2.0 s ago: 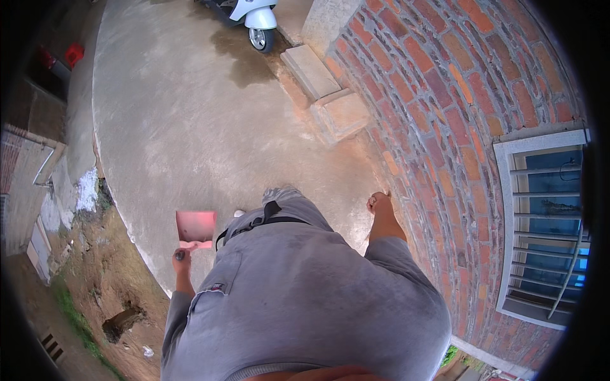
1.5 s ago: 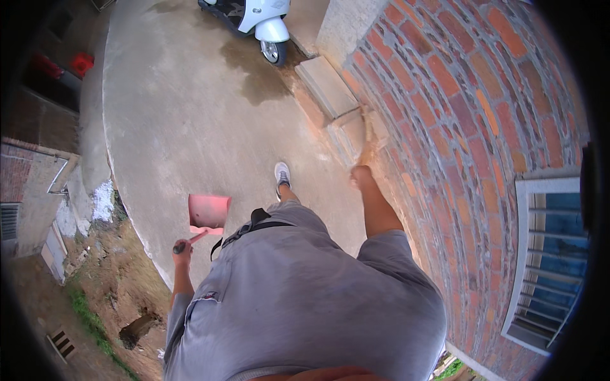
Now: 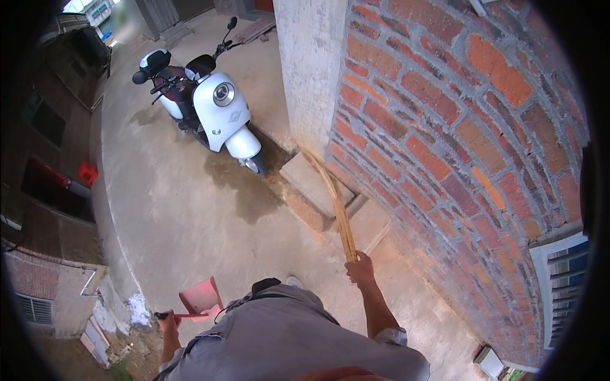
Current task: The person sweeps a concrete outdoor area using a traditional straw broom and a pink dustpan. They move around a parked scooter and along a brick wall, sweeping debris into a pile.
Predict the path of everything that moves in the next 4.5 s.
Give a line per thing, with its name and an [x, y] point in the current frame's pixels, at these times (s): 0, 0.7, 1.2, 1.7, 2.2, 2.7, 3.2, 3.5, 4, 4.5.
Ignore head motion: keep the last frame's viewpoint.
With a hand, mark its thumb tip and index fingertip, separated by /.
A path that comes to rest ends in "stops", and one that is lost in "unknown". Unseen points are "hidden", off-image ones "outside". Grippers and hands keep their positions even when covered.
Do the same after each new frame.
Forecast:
pink long-handled dustpan: [201, 301] [188, 261] [167, 320] [162, 328] [130, 295] [130, 290] [107, 276] [106, 298] [116, 285] [94, 232]
straw broom: [338, 200] [263, 72] [240, 245] [191, 227] [134, 187] [136, 211] [108, 203] [116, 179] [122, 169] [111, 171]
left hand: [172, 307]/[172, 310] [170, 287]/[169, 287] [173, 335]/[173, 337] [157, 348]/[157, 351] [131, 320]/[131, 322] [129, 309]/[129, 310] [108, 297]/[109, 298] [100, 310]/[102, 312] [103, 302]/[102, 305] [92, 240]/[91, 241]
right hand: [352, 263]/[356, 253] [298, 194]/[300, 161] [260, 247]/[260, 247] [188, 226]/[190, 225] [148, 196]/[149, 195] [141, 222]/[141, 222] [116, 198]/[117, 197] [122, 175]/[122, 173] [127, 171]/[128, 170] [115, 165]/[115, 166]

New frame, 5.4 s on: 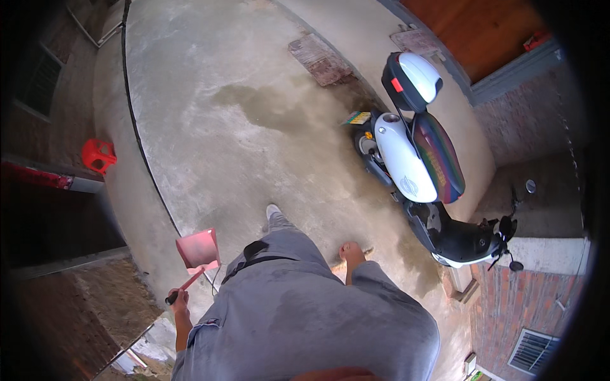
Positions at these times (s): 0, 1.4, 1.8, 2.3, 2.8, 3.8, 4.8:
pink long-handled dustpan: [199, 252] [180, 88] [177, 71] [167, 58] [163, 43] [159, 22] [165, 5]
straw broom: [341, 266] [294, 120] [273, 67] [240, 22] [242, 18] outside outside
left hand: [182, 290]/[178, 290] [159, 107]/[158, 106] [157, 85]/[156, 85] [150, 68]/[148, 69] [153, 49]/[152, 50] [149, 26]/[148, 26] [154, 8]/[154, 9]
right hand: [343, 248]/[344, 250] [299, 116]/[296, 114] [273, 61]/[273, 61] [243, 21]/[244, 21] [251, 19]/[249, 20] outside outside

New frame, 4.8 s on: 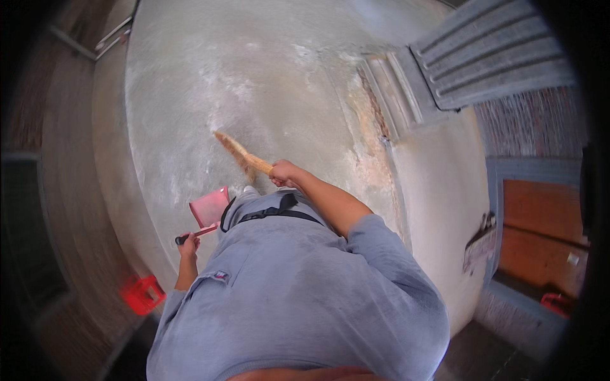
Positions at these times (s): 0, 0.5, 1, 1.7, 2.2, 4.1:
pink long-handled dustpan: [211, 211] [216, 154] [231, 104] [226, 33] [233, 10] outside
straw broom: [247, 159] [287, 100] [362, 36] [274, 7] outside outside
left hand: [192, 232]/[191, 232] [190, 186]/[187, 186] [201, 128]/[198, 128] [206, 40]/[206, 41] [216, 14]/[214, 14] outside
right hand: [269, 175]/[269, 174] [305, 107]/[304, 108] [353, 60]/[354, 60] [300, 17]/[299, 18] outside outside

